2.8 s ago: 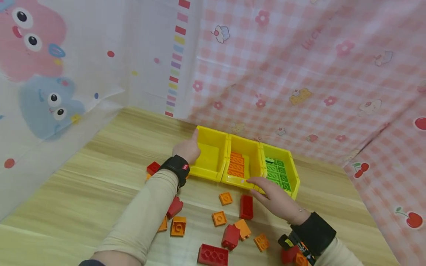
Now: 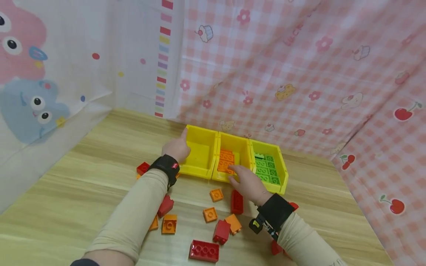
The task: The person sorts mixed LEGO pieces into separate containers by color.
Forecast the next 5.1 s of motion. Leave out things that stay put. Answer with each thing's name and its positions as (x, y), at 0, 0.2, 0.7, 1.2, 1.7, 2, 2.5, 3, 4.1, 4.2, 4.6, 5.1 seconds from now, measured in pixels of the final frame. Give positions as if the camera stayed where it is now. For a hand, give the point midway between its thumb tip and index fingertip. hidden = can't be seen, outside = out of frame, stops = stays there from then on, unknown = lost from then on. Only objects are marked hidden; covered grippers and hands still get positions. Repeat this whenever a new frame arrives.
small square orange LEGO plate: (216, 195) (216, 195) (216, 195) (218, 195) (238, 169) (236, 168) (233, 170) hidden hidden hidden hidden hidden
small square orange LEGO plate: (210, 214) (210, 214) (210, 214) (210, 214) (210, 214) (210, 214) (210, 214) (210, 214) (232, 166) (231, 164) (231, 160) (227, 160)
right hand: (225, 172) (222, 174) (213, 193) (210, 190) (233, 170) (232, 170) (229, 171) (219, 186) (224, 163) (224, 163) (225, 158) (222, 158)

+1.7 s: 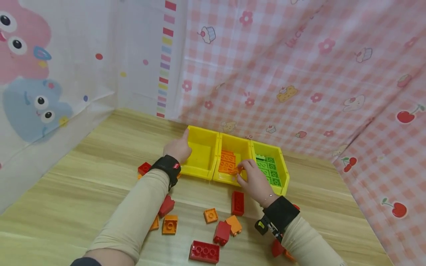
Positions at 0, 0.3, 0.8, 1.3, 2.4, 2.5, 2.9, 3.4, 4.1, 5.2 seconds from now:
small square orange LEGO plate: (210, 215) (210, 215) (210, 215) (210, 215) (233, 167) (232, 165) (232, 161) (228, 160) hidden hidden
flat orange LEGO piece: (290, 256) (290, 256) (290, 256) (290, 256) (290, 256) (290, 256) (290, 256) (290, 256) (290, 256) (292, 230)
right hand: (234, 171) (233, 171) (230, 172) (220, 187) (225, 164) (225, 164) (226, 159) (223, 159) (269, 193) (281, 221)

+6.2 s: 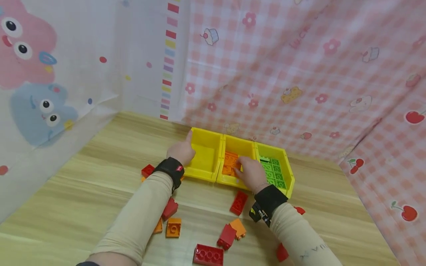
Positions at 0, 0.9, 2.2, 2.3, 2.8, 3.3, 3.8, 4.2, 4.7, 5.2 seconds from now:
flat orange LEGO piece: hidden (297, 240) (242, 162) (239, 160) (231, 156) hidden hidden hidden hidden hidden
square orange LEGO brick: (238, 228) (238, 228) (238, 228) (238, 228) (238, 228) (238, 228) (238, 228) (242, 213) (242, 171) (244, 175)
right hand: (234, 167) (266, 188) (237, 164) (235, 162) (224, 157) (255, 162) (235, 227) (239, 210) (241, 168) (245, 164)

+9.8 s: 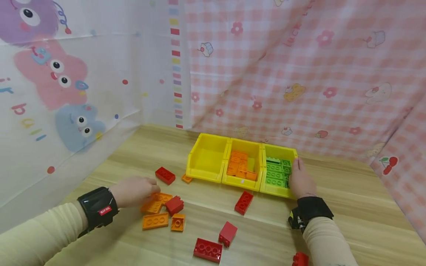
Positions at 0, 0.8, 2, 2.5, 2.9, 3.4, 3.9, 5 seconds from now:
long orange LEGO plate: (163, 198) (168, 178) (242, 154) stops
small square orange LEGO plate: (186, 179) (186, 179) (186, 179) (186, 179) (186, 180) (186, 184) (243, 164) hidden
left hand: (157, 194) (166, 178) (237, 149) (213, 154) (184, 179) (184, 183) (234, 166) (199, 176)

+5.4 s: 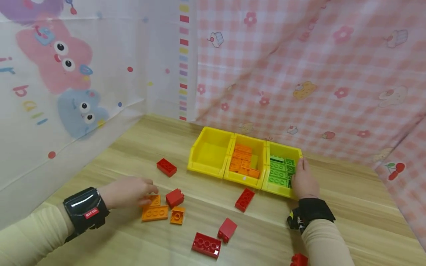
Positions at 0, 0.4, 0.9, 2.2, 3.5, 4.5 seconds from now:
long orange LEGO plate: (152, 200) (153, 197) (211, 156) (243, 151) (243, 151) hidden
long orange LEGO plate: (154, 214) (154, 214) (154, 214) (154, 214) (151, 185) (244, 151)
left hand: (157, 195) (157, 195) (212, 158) (222, 156) (159, 186) (241, 158)

